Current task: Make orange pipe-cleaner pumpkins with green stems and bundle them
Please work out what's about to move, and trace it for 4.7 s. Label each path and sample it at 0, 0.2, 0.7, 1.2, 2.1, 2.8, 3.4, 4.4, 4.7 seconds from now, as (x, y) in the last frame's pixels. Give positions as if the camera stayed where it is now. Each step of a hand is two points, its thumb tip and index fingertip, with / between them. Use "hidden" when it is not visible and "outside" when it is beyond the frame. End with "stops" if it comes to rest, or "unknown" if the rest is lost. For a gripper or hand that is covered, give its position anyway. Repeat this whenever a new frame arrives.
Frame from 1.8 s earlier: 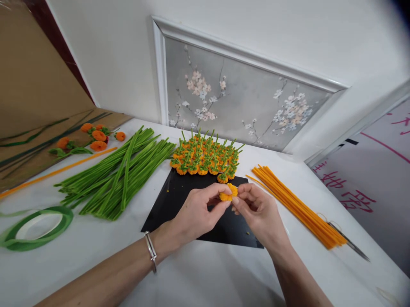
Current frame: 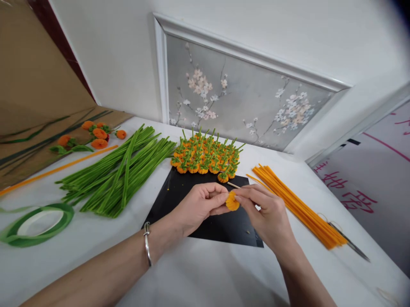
orange pipe-cleaner pumpkin with green stem: (233, 201) (232, 201) (232, 201) (230, 193) (225, 195) (227, 188) (227, 191) (224, 186) (225, 192)
left hand: (233, 194)/(231, 199) (234, 194)/(231, 198) (233, 194)/(228, 198) (230, 191)/(231, 182) (223, 182)/(229, 190) (227, 188)/(233, 176) (228, 189)/(231, 183) (229, 197)/(226, 184) (224, 199)/(224, 191)
right hand: (240, 194)/(231, 196) (241, 196)/(229, 195) (242, 196)/(228, 197) (234, 199)/(233, 184) (226, 200)/(223, 187) (230, 200)/(235, 176) (231, 197)/(229, 185) (237, 192)/(232, 178) (226, 201)/(223, 185)

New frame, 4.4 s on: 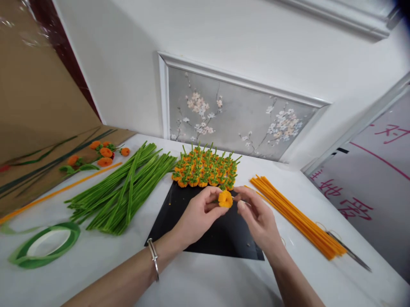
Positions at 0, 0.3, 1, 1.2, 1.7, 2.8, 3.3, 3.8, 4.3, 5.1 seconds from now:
orange pipe-cleaner pumpkin with green stem: (225, 200) (226, 205) (224, 203) (224, 202) (228, 205) (229, 208) (235, 205) (233, 211) (235, 207) (235, 206)
left hand: (230, 209)/(227, 197) (225, 212)/(225, 204) (220, 210)/(222, 193) (222, 209)/(222, 193) (230, 207)/(235, 201) (231, 212)/(234, 207) (231, 208)/(231, 195) (233, 212)/(226, 214) (230, 204)/(229, 204) (229, 202)/(228, 206)
right hand: (237, 204)/(232, 191) (227, 214)/(223, 198) (226, 217)/(229, 191) (229, 215)/(231, 190) (234, 208)/(229, 200) (236, 215)/(232, 206) (235, 212)/(234, 194) (231, 219)/(228, 199) (236, 214)/(232, 198) (235, 212)/(233, 198)

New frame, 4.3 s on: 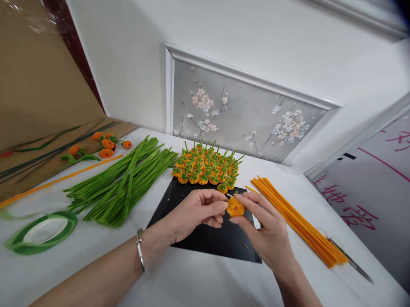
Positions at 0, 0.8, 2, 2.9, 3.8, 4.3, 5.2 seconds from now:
orange pipe-cleaner pumpkin with green stem: (235, 207) (235, 206) (230, 205) (232, 204) (233, 224) (225, 217) (214, 209)
thin wooden stick: (232, 197) (231, 197) hidden hidden hidden (249, 206) (248, 211)
left hand: (230, 204)/(228, 203) (229, 201)/(227, 205) (231, 213)/(233, 198) (233, 219)/(232, 197) (230, 211)/(236, 206) (217, 196)/(220, 194) (222, 205)/(229, 207)
right hand: (236, 214)/(233, 198) (235, 212)/(233, 197) (231, 213)/(234, 195) (237, 212)/(235, 199) (232, 211)/(227, 206) (235, 210)/(227, 204) (222, 204)/(216, 216)

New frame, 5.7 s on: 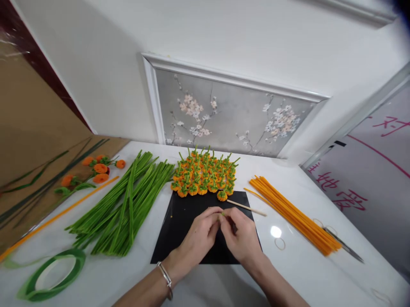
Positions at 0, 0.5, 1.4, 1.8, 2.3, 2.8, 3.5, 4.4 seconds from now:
orange pipe-cleaner pumpkin with green stem: (222, 217) (213, 200) stops
left hand: (219, 220)/(230, 221) (198, 197)/(200, 195) (201, 205)/(209, 205) (207, 213)/(213, 214) (224, 227)/(219, 241) (221, 221)/(216, 235) (221, 225)/(217, 237) (224, 230)/(221, 237)
right hand: (222, 217)/(219, 223) (223, 195)/(220, 198) (227, 214)/(224, 210) (224, 224)/(223, 220) (229, 222)/(227, 218) (227, 220)/(225, 216) (223, 224)/(216, 223) (226, 230)/(220, 228)

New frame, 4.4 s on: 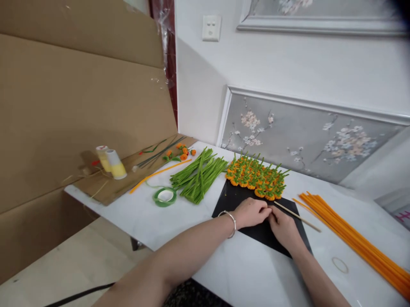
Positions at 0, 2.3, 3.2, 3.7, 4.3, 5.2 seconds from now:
roll of green floral tape: (165, 196) (165, 196) (165, 196) (165, 197) (191, 214) (305, 256)
left hand: (270, 211)/(265, 217) (269, 209)/(265, 215) (270, 210)/(273, 215) (156, 207)/(164, 203) (188, 226)/(192, 222) (285, 245)/(287, 220)

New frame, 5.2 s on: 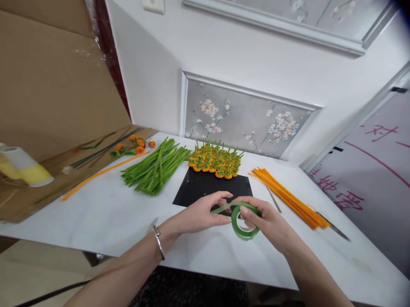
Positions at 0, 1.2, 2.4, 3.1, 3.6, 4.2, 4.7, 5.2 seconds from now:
roll of green floral tape: (245, 221) (270, 230) (244, 184) (257, 186) (278, 183) (283, 218) (274, 221) (249, 208)
left hand: (229, 216)/(233, 197) (196, 179)/(200, 175) (228, 191)/(226, 197) (222, 182)/(219, 188) (212, 177)/(215, 182) (205, 173)/(206, 177) (208, 174)/(214, 172) (236, 206)/(237, 208)
right hand: (241, 208)/(233, 204) (263, 219)/(256, 219) (250, 177)/(246, 173) (260, 178)/(256, 176) (280, 177)/(278, 175) (281, 212)/(280, 212) (272, 211)/(268, 207) (245, 210)/(246, 192)

